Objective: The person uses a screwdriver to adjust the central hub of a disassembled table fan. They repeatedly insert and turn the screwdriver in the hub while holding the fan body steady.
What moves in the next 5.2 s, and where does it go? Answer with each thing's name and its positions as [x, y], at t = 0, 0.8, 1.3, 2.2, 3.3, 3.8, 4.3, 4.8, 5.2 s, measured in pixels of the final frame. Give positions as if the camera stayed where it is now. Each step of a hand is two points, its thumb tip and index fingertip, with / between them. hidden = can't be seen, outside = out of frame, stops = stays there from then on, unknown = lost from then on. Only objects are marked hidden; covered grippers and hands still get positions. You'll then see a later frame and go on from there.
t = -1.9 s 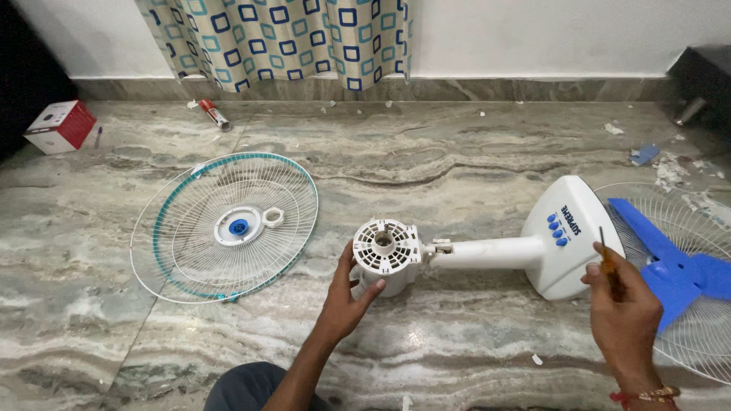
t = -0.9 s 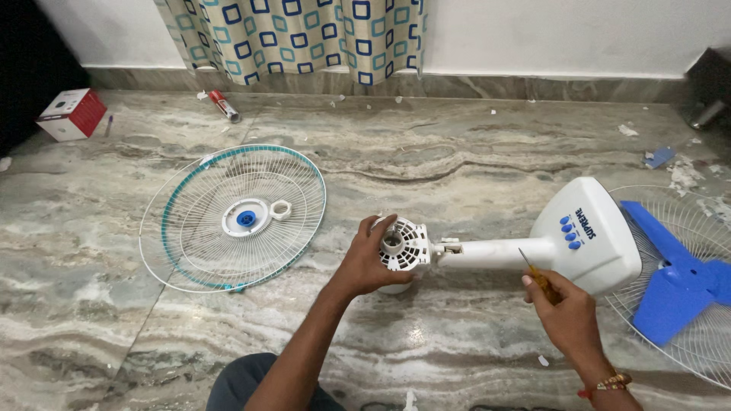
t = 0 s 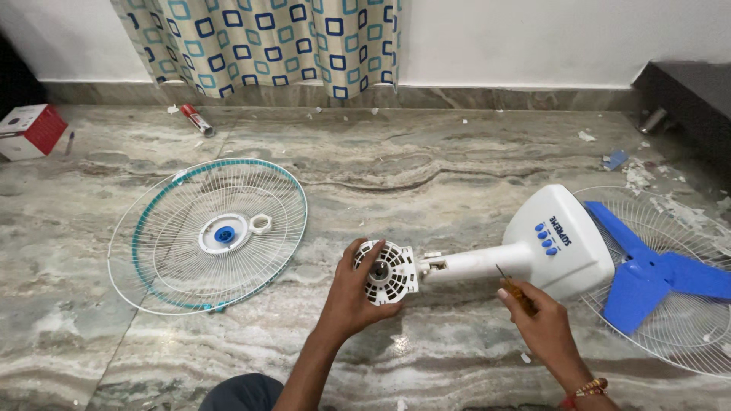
yellow-handled screwdriver: [513, 290] [499, 292] [510, 287] [504, 280] [434, 257] [422, 271] [418, 273] stops
left hand: [398, 308]/[383, 240] [395, 324]/[368, 243] [395, 321]/[366, 245] [395, 324]/[366, 247] [398, 329]/[366, 252] stops
right hand: [503, 296]/[505, 284] [487, 300]/[495, 285] [496, 291]/[506, 278] [511, 292]/[510, 283] [440, 267]/[443, 249] [430, 283]/[436, 259] [425, 287]/[426, 265] [421, 286]/[421, 253] [421, 290]/[424, 256]

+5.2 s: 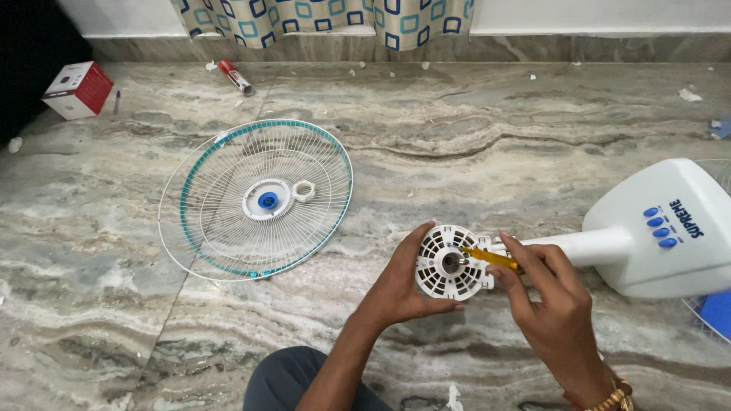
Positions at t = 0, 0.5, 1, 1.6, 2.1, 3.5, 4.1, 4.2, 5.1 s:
yellow-handled screwdriver: [485, 256] [485, 257] [480, 252] [496, 249] [514, 248] [496, 256] [489, 257] [485, 260] [481, 257]
right hand: [494, 273]/[500, 236] [498, 272]/[513, 256] [517, 274]/[498, 248] [513, 264]/[517, 239] [536, 249]/[543, 243] [517, 256]/[520, 258] [507, 266]/[516, 265] [498, 271]/[514, 267] [504, 276]/[494, 251]

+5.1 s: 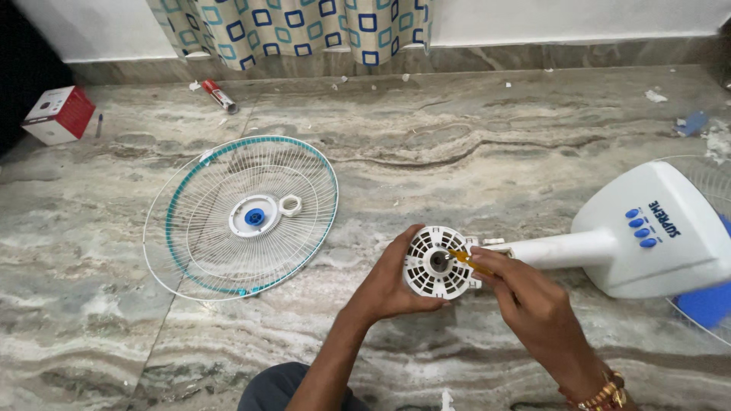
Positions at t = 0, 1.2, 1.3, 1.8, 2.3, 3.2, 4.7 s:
white table fan body: [554, 251] [572, 253] [572, 252] [562, 255] stops
yellow-handled screwdriver: [467, 259] [496, 244] [496, 246] [486, 251] [480, 257] [471, 261] [481, 261]
left hand: [442, 305]/[421, 225] [440, 300]/[422, 220] [441, 301]/[420, 217] [448, 321]/[419, 226] [447, 312]/[421, 228] stops
right hand: [490, 276]/[479, 253] [505, 258]/[516, 237] [505, 258]/[516, 238] [493, 266]/[495, 244] [488, 271]/[488, 252] [480, 277]/[483, 244] [496, 262]/[504, 264]

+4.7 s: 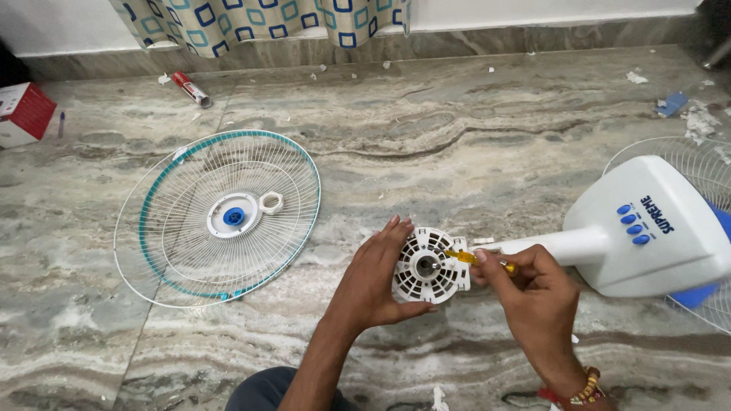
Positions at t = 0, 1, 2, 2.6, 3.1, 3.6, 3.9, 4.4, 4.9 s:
yellow-handled screwdriver: [469, 258] [456, 262] [465, 258] [458, 263] [447, 261] [463, 260] [465, 256] [463, 259] [459, 262]
right hand: [485, 259]/[493, 260] [458, 284]/[467, 256] [477, 261]/[487, 250] [461, 277]/[475, 261] [470, 279]/[453, 263] [466, 278]/[474, 251] [473, 261]/[483, 250] [472, 262]/[479, 254] [463, 274]/[476, 261]

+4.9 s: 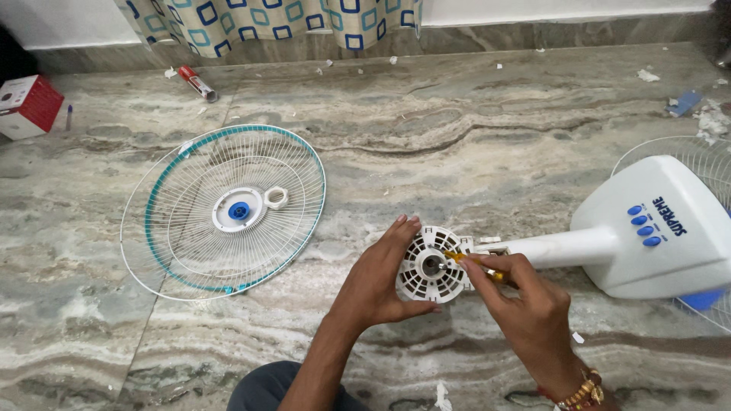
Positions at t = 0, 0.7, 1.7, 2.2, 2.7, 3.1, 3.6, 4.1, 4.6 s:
yellow-handled screwdriver: [466, 260] [462, 254] [475, 251] [471, 253] [455, 257] [476, 251] [470, 257] [468, 258] [448, 258]
right hand: [470, 272]/[483, 259] [471, 273]/[473, 252] [482, 261]/[487, 241] [475, 267]/[482, 245] [491, 280]/[466, 258] [488, 268]/[483, 246] [473, 266]/[479, 247] [472, 272]/[478, 250] [489, 290]/[459, 270]

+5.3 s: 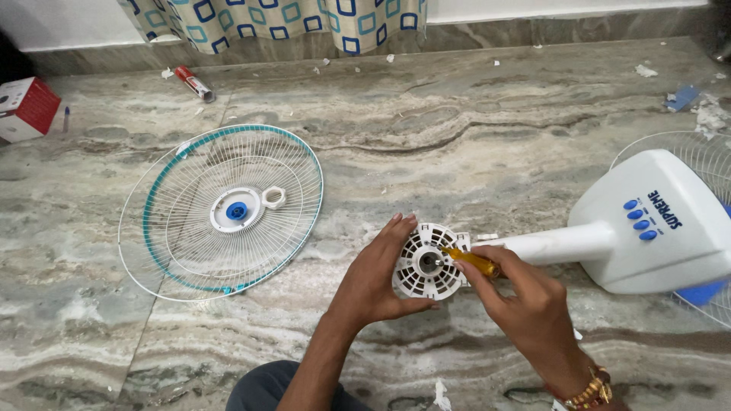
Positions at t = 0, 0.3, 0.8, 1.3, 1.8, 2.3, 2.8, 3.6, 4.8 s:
right hand: [466, 271]/[475, 250] [467, 272]/[476, 250] [478, 273]/[469, 250] [494, 272]/[471, 247] [472, 274]/[474, 253] [482, 271]/[469, 253] [496, 273]/[474, 248] [470, 275]/[472, 255] [503, 282]/[466, 258]

